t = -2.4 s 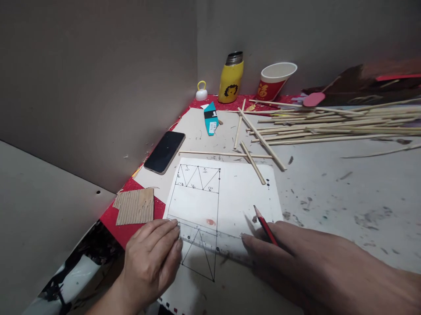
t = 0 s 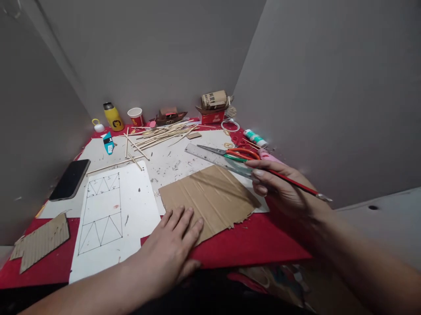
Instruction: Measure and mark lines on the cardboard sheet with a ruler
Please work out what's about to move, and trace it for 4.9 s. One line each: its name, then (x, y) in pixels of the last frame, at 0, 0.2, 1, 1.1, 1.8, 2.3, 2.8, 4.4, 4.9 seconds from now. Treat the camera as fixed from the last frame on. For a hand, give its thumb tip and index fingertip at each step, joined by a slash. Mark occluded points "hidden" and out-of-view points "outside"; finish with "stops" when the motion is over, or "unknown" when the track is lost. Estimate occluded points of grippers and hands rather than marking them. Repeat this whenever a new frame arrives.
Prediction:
clear plastic ruler: (220, 161) (232, 164) (240, 160) (243, 151) (197, 179) (198, 179) (200, 180) (205, 182) (205, 181)
red pencil: (293, 182) (295, 183) (303, 194) (306, 189) (244, 178) (234, 184) (241, 187) (251, 190) (249, 189)
large brown cardboard sheet: (207, 201) (208, 198) (200, 187) (193, 180) (202, 198) stops
left hand: (197, 261)/(202, 222) (199, 238)/(200, 209) (191, 167)/(184, 175) (181, 165)/(178, 175) (173, 192)/(175, 182) (185, 203)/(182, 184) (188, 205)/(188, 185) (187, 209)/(194, 191) (185, 207)/(192, 187)
right hand: (251, 170)/(244, 166) (259, 172)/(253, 168) (269, 176)/(263, 170) (269, 170)/(262, 163) (219, 175)/(213, 175) (219, 183)/(213, 172) (231, 182)/(216, 176) (242, 186)/(223, 182) (239, 184)/(222, 181)

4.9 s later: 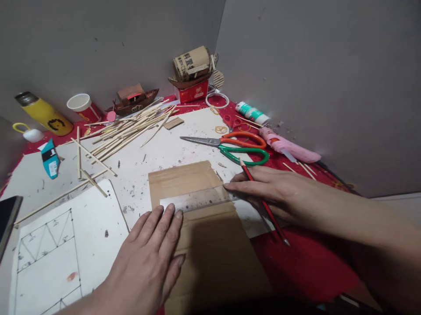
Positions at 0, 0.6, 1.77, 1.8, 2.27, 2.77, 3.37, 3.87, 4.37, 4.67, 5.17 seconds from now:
clear plastic ruler: (199, 199) (197, 202) (191, 203) (191, 203) (191, 212) (158, 173) (146, 179) (142, 187) (143, 190) (144, 190) (147, 192)
red pencil: (264, 203) (262, 203) (255, 200) (255, 200) (270, 200) (325, 220) (248, 204) (259, 193) (263, 190) (260, 189) (245, 212)
left hand: (178, 251)/(183, 215) (183, 255)/(181, 218) (182, 255)/(179, 225) (182, 255)/(179, 227) (161, 225)/(168, 201) (167, 174)/(164, 182) (168, 189)/(162, 188) (161, 194)/(161, 188) (162, 196)/(161, 191) (163, 194)/(161, 190) (154, 190)/(154, 195)
right hand: (247, 196)/(223, 192) (248, 194)/(222, 190) (239, 198)/(216, 189) (239, 198)/(216, 189) (251, 199)/(226, 195) (240, 182)/(226, 163) (193, 182)/(183, 183) (203, 173)/(187, 168) (203, 169)/(188, 173) (203, 169)/(191, 174) (188, 208)/(199, 214)

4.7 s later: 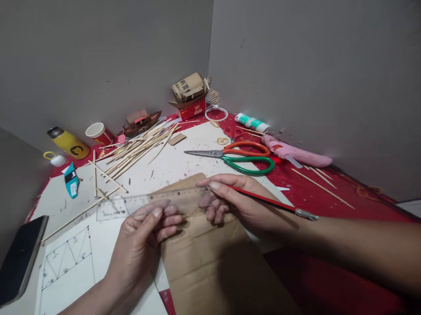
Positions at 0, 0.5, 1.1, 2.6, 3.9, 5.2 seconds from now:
clear plastic ruler: (155, 205) (157, 206) (162, 209) (147, 204) (193, 239) (148, 199)
red pencil: (264, 199) (252, 224) (240, 218) (250, 211) (265, 191) (253, 209)
left hand: (172, 208)/(170, 204) (163, 205)/(164, 209) (162, 209)/(165, 213) (161, 209)/(160, 210) (192, 231)/(190, 235) (165, 208)/(158, 206)
right hand: (206, 182)/(198, 187) (195, 220)/(209, 227) (194, 223)/(208, 232) (197, 196)/(200, 215) (205, 182)/(205, 195) (196, 206)/(192, 217)

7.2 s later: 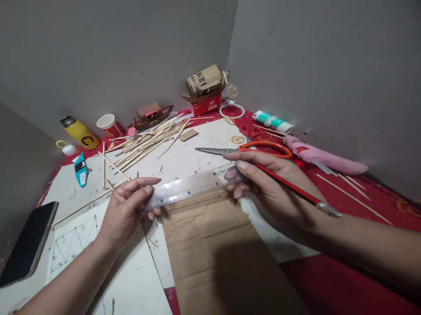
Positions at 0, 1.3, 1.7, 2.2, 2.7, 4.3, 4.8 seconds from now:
clear plastic ruler: (192, 186) (193, 177) (201, 187) (165, 192) (184, 216) (191, 227) (191, 228)
red pencil: (289, 186) (308, 175) (310, 168) (253, 235) (258, 245) hidden (276, 231)
left hand: (158, 188)/(160, 182) (156, 189)/(156, 186) (171, 204)/(171, 205) (195, 222)/(183, 226) (202, 278)/(218, 288) (200, 293)/(207, 248) (204, 295)/(205, 249)
right hand: (234, 162)/(223, 156) (258, 140)/(250, 131) (251, 141)/(246, 132) (213, 228)/(202, 180) (223, 229)/(207, 206) unknown

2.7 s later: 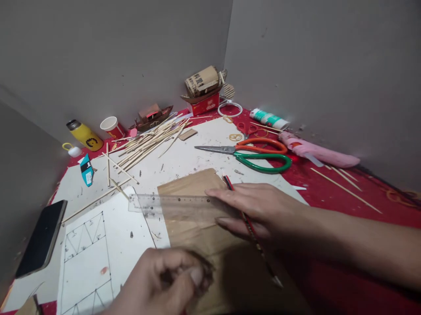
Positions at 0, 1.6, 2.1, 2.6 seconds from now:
clear plastic ruler: (184, 208) (192, 220) stops
red pencil: (251, 232) hidden (269, 220) (269, 217)
left hand: (201, 260)/(215, 270) (200, 278)/(206, 238) (204, 279)/(204, 239) (196, 274)/(205, 238)

